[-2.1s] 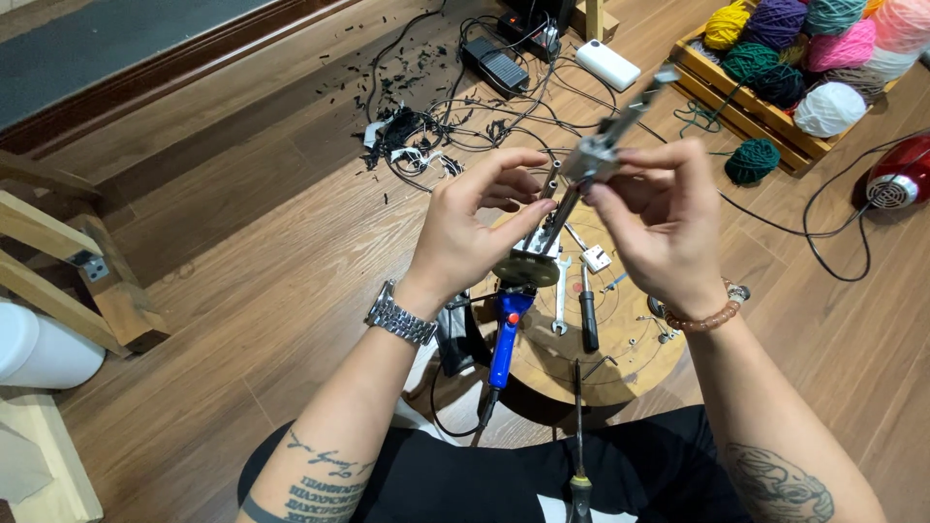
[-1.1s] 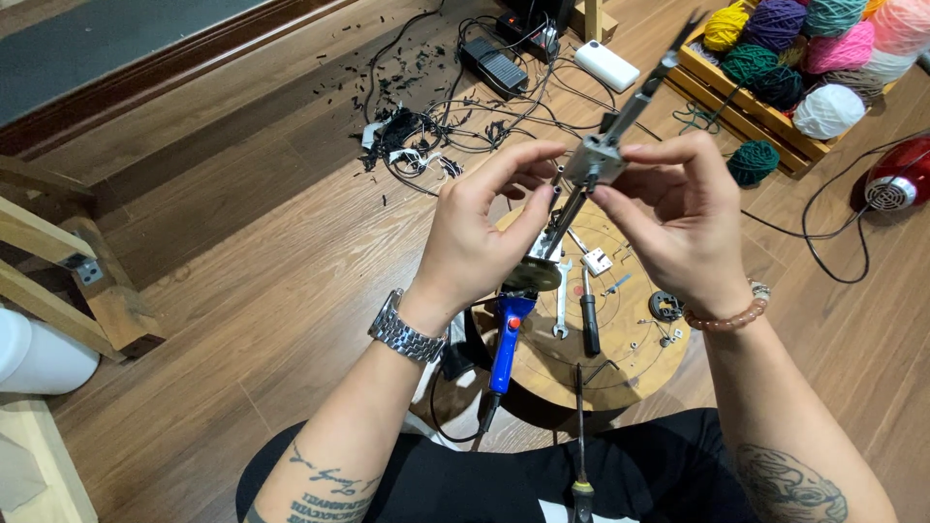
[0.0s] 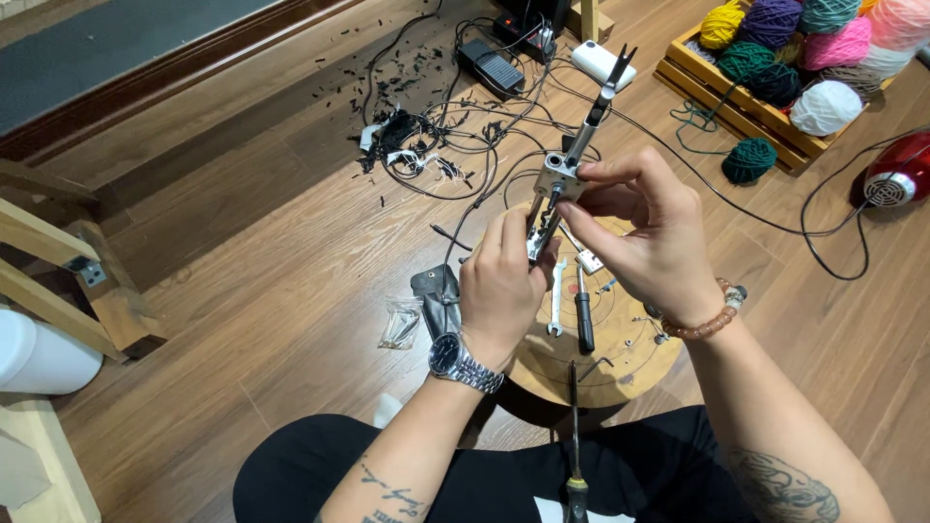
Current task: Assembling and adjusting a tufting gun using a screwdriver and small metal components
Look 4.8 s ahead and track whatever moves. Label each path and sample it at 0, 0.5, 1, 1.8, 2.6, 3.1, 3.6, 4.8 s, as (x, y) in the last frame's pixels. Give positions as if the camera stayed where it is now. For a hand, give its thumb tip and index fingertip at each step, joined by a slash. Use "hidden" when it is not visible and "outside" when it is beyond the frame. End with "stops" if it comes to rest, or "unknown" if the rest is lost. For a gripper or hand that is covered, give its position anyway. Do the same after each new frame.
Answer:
tufting gun with blue handle: (535, 254) (540, 271) (538, 284) (531, 289) stops
metal slider block with scissor blades: (573, 157) (591, 170) (595, 175) (591, 163) (594, 149) (609, 139) (612, 144) (583, 173)
left hand: (551, 238)/(527, 227) (550, 269)/(541, 211) (531, 270)/(544, 212) (544, 221)/(551, 200) (547, 220)/(549, 203) (547, 220)/(549, 203) (547, 219)/(549, 202) (539, 219)/(546, 197)
right hand: (563, 214)/(590, 181) (566, 222)/(588, 194) (558, 219)/(593, 147) (573, 210)/(557, 157) (620, 123)/(563, 159) (634, 122)/(588, 141) (642, 126)/(591, 149) (566, 216)/(558, 167)

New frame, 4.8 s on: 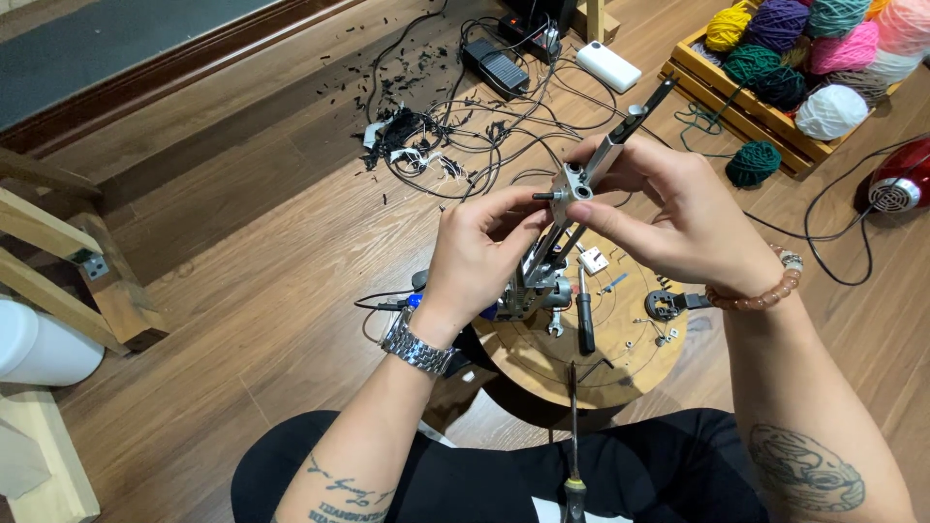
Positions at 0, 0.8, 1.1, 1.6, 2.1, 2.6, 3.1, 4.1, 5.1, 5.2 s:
metal slider block with scissor blades: (590, 171) (587, 171) (585, 170) (587, 170) (585, 169) (586, 169) (579, 183) (571, 202) stops
left hand: (545, 217)/(553, 196) (544, 222)/(543, 210) (538, 225)/(536, 205) (532, 229)/(554, 191) (543, 236)/(552, 216) (562, 235)/(565, 218) (552, 246)/(551, 224) (552, 251)/(547, 202) (476, 264)/(461, 256) (484, 252)/(456, 244)
right hand: (572, 215)/(565, 165) (568, 224)/(575, 183) (565, 226)/(565, 169) (567, 227)/(572, 181) (567, 226)/(563, 169) (576, 223)/(584, 184) (562, 239)/(559, 181) (559, 254)/(552, 199) (588, 256)/(578, 207) (585, 255)/(576, 206)

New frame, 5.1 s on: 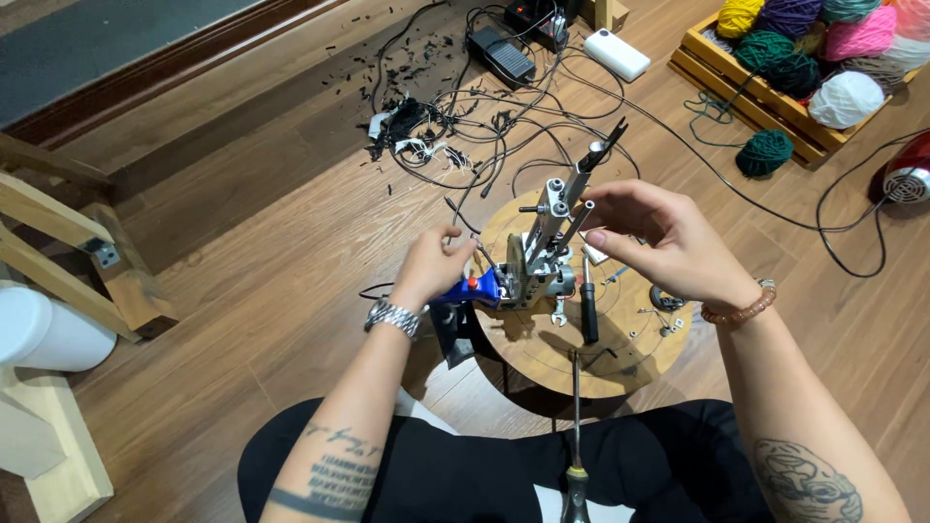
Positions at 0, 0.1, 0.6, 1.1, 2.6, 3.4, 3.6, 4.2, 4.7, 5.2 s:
metal slider block with scissor blades: (570, 189) (570, 189) (572, 187) (570, 191) (556, 212) (554, 218) (554, 218) (553, 220) stops
left hand: (479, 253)/(465, 245) (488, 242)/(460, 234) (518, 210)/(512, 186) (512, 241)/(514, 216) (509, 248)/(512, 221) (509, 249)/(512, 221) (510, 245)/(512, 219) (511, 244)/(513, 222) (510, 246)/(508, 230) (502, 237)/(501, 214)
right hand: (590, 243)/(581, 194) (588, 241)/(579, 193) (560, 242)/(565, 155) (551, 231)/(548, 171) (547, 250)/(535, 200) (543, 255)/(533, 210) (540, 262)/(530, 208) (537, 266)/(531, 202) (535, 263)/(535, 222) (531, 268)/(540, 228)

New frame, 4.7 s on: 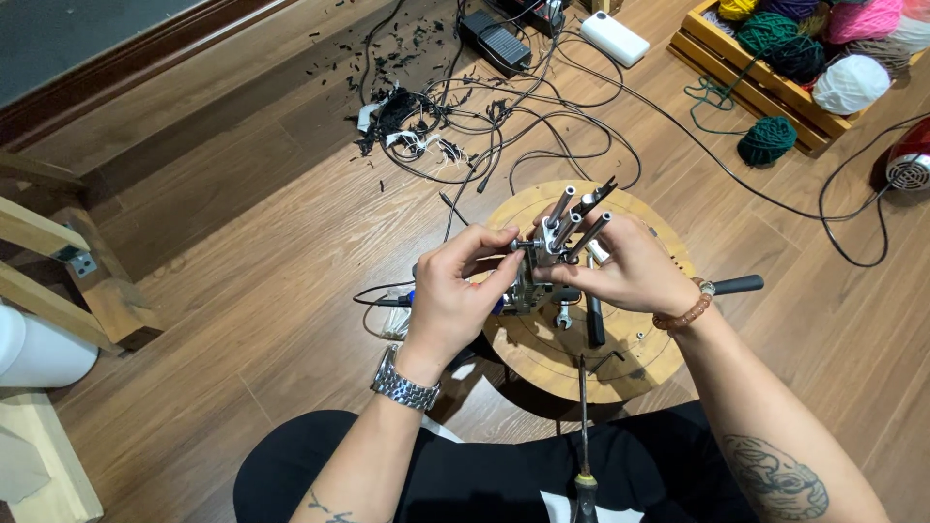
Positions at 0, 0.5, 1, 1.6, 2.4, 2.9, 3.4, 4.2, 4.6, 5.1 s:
left hand: (516, 257)/(513, 240) (507, 247)/(506, 222) (541, 288)/(529, 233) (544, 286)/(529, 239) (539, 287)/(523, 220) (520, 250)/(507, 223) (508, 244)/(511, 228) (517, 258)/(504, 244) (508, 251)/(497, 259) (511, 252)/(503, 265)
right hand: (542, 274)/(541, 229) (538, 279)/(547, 236) (545, 277)/(549, 244) (537, 277)/(541, 239) (538, 284)/(549, 229) stops

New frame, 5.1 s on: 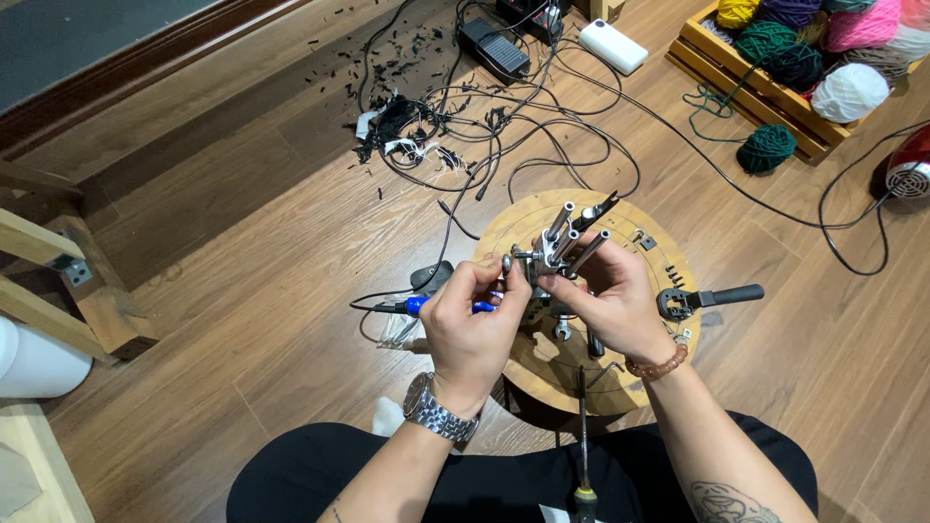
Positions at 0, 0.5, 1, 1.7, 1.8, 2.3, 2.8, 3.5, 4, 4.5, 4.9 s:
small metal nut: hidden hidden hidden hidden hidden hidden hidden hidden hidden (566, 308) (522, 288)
left hand: (507, 265)/(499, 278) (510, 265)/(502, 275) (514, 270)/(500, 258) (520, 266)/(520, 258) (522, 270)/(519, 258) (531, 269)/(521, 238) (523, 261)/(521, 239) (525, 276)/(512, 232) (503, 265)/(504, 241) (531, 304)/(535, 282) (518, 293)/(518, 269)
right hand: (547, 282)/(553, 240) (552, 286)/(558, 246) (554, 282)/(557, 239) (550, 283)/(553, 240) (550, 283)/(553, 240) (543, 283)/(546, 240) (541, 283)/(544, 239) (643, 258)/(638, 209) (633, 353)/(629, 349) (571, 320)/(574, 284) (537, 315)/(563, 276)

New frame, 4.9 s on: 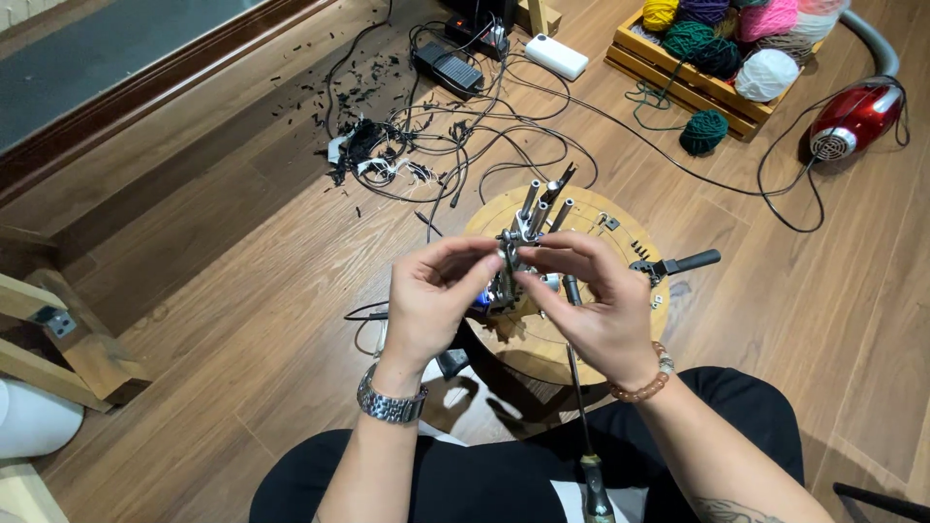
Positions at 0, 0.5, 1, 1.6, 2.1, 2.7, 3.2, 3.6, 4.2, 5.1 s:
small metal nut: (506, 256) (496, 238) (499, 238) (501, 235) (499, 236) (500, 235) (499, 237) (503, 233) stops
left hand: (502, 262)/(500, 241) (492, 242)/(489, 226) (497, 245)/(497, 229) (496, 239)/(478, 199) (503, 243)/(476, 201) (495, 237)/(474, 199) (503, 246)/(474, 191) (500, 234)/(472, 188) (504, 249)/(478, 188) (502, 236)/(480, 194)
right hand: (522, 277)/(539, 238) (546, 250)/(554, 214) (545, 256)/(549, 216) (542, 257)/(546, 214) (542, 256)/(547, 213) (544, 258)/(548, 213) (544, 257)/(548, 211) (558, 257)/(563, 216) (557, 258)/(560, 217) (602, 252)/(602, 231)

